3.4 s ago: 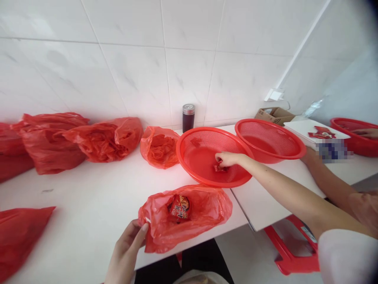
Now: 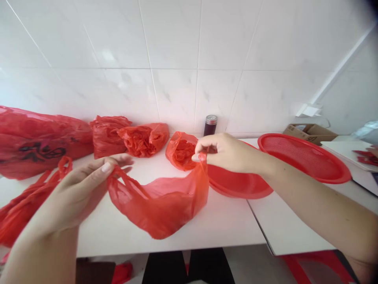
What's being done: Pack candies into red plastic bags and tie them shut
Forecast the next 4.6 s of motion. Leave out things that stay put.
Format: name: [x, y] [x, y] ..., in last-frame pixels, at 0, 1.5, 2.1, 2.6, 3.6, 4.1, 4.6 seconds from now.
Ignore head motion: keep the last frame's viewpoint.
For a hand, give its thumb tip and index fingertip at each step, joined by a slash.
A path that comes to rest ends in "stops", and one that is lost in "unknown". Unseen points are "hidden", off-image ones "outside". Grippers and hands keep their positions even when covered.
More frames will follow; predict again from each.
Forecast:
red plastic bag: [162, 204] [165, 209] [156, 203] [160, 199] [159, 205] [163, 202] [137, 195]
left hand: [110, 162]/[124, 161] [150, 178]/[158, 172] [124, 214]/[133, 214] [140, 192]/[145, 193] [125, 218]/[127, 227] [148, 197]/[150, 186] [127, 187]/[128, 185]
right hand: [200, 158]/[203, 160] [160, 168]/[156, 174] [177, 169]/[179, 176] [174, 175]/[174, 179] [183, 171]/[184, 175] [184, 171]/[185, 172] [186, 170]/[185, 172]

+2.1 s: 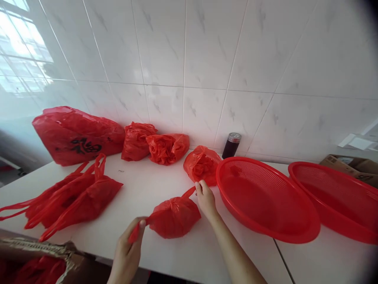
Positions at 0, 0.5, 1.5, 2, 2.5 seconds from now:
red plastic bag: [174, 217] [175, 213] [175, 220] [180, 217] [157, 203]
left hand: [144, 222]/[150, 223] [158, 200]/[161, 202] [142, 226]/[142, 236] [167, 208]/[169, 197] [149, 194]/[150, 192]
right hand: [197, 184]/[198, 192] [192, 190]/[192, 194] [202, 187]/[202, 192] stops

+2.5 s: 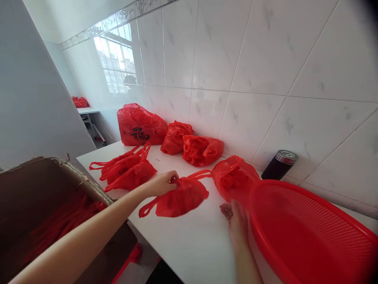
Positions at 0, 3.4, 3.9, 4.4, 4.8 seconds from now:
red plastic bag: [180, 197] [162, 187] stops
red plastic bag: hidden hidden hidden [235, 172] [225, 179]
red plastic colander: [313, 237] [327, 247] outside outside outside
red plastic colander: hidden hidden outside [326, 257] [340, 261]
handful of assorted wrapped candies: hidden outside outside [300, 254] [301, 247]
left hand: [175, 186]/[177, 184] [264, 207]/[262, 204] [296, 249]/[295, 245] [234, 187]/[235, 180] [232, 179]/[230, 179]

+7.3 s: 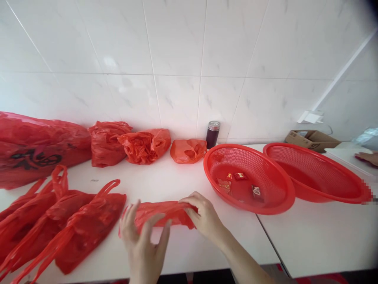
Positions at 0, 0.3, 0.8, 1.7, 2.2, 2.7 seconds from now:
red plastic bag: [161, 215] [170, 222] [175, 227] [191, 232] hidden hidden
handful of assorted wrapped candies: [234, 182] [234, 182] [234, 182] [234, 182] [226, 183] [232, 176]
left hand: [160, 218]/[155, 212] [134, 216]/[141, 201] [146, 223]/[146, 221] [163, 218]/[164, 211] unknown
right hand: [188, 207]/[180, 203] [202, 225]/[186, 223] [215, 229]/[200, 197] [247, 194]/[242, 176] [222, 199]/[219, 177] [227, 183]/[226, 176]

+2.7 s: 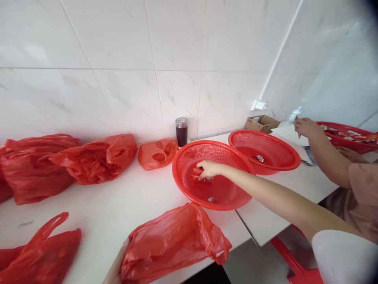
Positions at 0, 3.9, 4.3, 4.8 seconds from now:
red plastic bag: hidden outside [114, 266] [118, 259]
right hand: [199, 181]/[198, 173] [147, 190]/[113, 211] [123, 213]/[102, 198] [117, 221]/[110, 217]

